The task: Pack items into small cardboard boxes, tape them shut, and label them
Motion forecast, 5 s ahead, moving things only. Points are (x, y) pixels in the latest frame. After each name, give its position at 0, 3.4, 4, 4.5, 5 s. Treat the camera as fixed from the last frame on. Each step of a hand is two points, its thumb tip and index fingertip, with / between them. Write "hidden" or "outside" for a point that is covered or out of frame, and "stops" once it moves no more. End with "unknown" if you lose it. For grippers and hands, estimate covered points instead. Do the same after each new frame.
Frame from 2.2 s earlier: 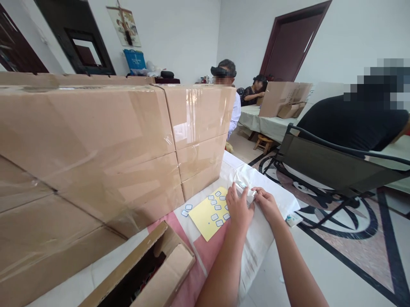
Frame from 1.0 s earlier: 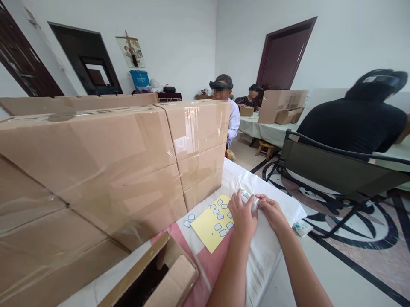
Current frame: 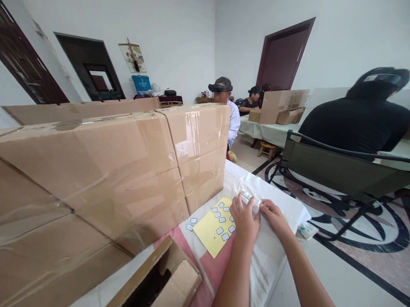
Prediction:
small cardboard box: (163, 278) (163, 278) (149, 294) (152, 290) (151, 290)
right hand: (259, 203)/(263, 212) outside (159, 282)/(149, 273) (164, 277)/(151, 274) (165, 277)/(153, 281)

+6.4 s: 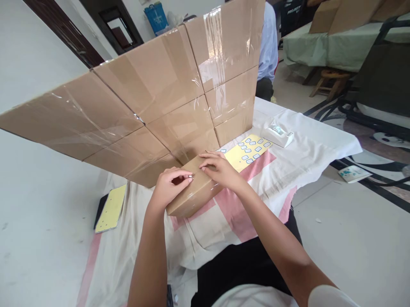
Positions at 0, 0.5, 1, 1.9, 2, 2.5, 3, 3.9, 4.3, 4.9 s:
yellow sheet of blue-edged labels: (247, 152) (247, 152) (247, 152) (247, 152) (247, 152) (247, 152) (247, 152) (242, 147) (240, 149) (236, 148)
left hand: (190, 179)/(192, 176) (190, 178)/(192, 173) (189, 175)/(186, 159) (190, 171)/(189, 163) (189, 170)/(189, 164) (190, 173)/(189, 163) (250, 193)/(252, 187) (249, 162)/(241, 153) (247, 159)/(244, 157) (243, 158)/(243, 159)
right hand: (203, 168)/(198, 169) (203, 168)/(199, 169) (204, 169)/(199, 170) (204, 168)/(200, 171) (204, 168)/(201, 171) (205, 168)/(200, 169) (276, 152)/(276, 151) (254, 149)/(253, 156) (249, 152)/(252, 161) (249, 149)/(254, 159)

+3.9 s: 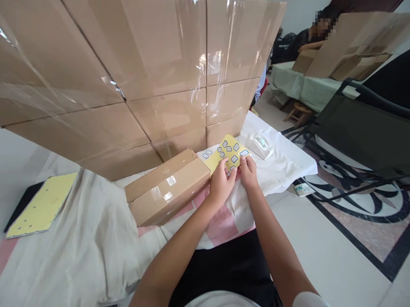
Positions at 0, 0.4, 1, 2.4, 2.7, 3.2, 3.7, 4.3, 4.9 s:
small cardboard box: (168, 188) (168, 188) (168, 188) (168, 188) (168, 188) (168, 188) (168, 188) (168, 188) (137, 213)
yellow sheet of blue-edged labels: (233, 152) (229, 154) (225, 152) (228, 151) (229, 152) (228, 163) stops
small blue-edged label sticker: (234, 159) (231, 162) (231, 161) (232, 166) (229, 165) (230, 161) (236, 163) (203, 196) (180, 219)
left hand: (236, 168)/(229, 158) (234, 165)/(231, 162) (231, 163)/(230, 165) (232, 165)/(232, 166) (231, 165)/(230, 166) (230, 163)/(228, 165) (222, 167)/(220, 163) (179, 260)/(180, 263) (175, 230)/(164, 215)
right hand: (242, 156)/(239, 163) (238, 159)/(237, 168) (238, 155)/(240, 166) (239, 154)/(240, 164) (241, 153)/(241, 164) (235, 160)/(231, 158) (235, 158)/(236, 161) (203, 200)/(206, 198) (179, 224)/(183, 219)

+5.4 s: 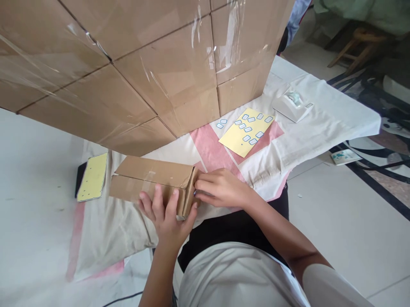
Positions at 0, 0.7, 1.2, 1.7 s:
left hand: (194, 201)/(178, 190) (193, 202)/(179, 191) (193, 200)/(180, 191) (192, 197)/(170, 194)
right hand: (197, 193)/(201, 192) (196, 193)/(200, 192) (193, 190)/(192, 172) (192, 193)/(190, 172)

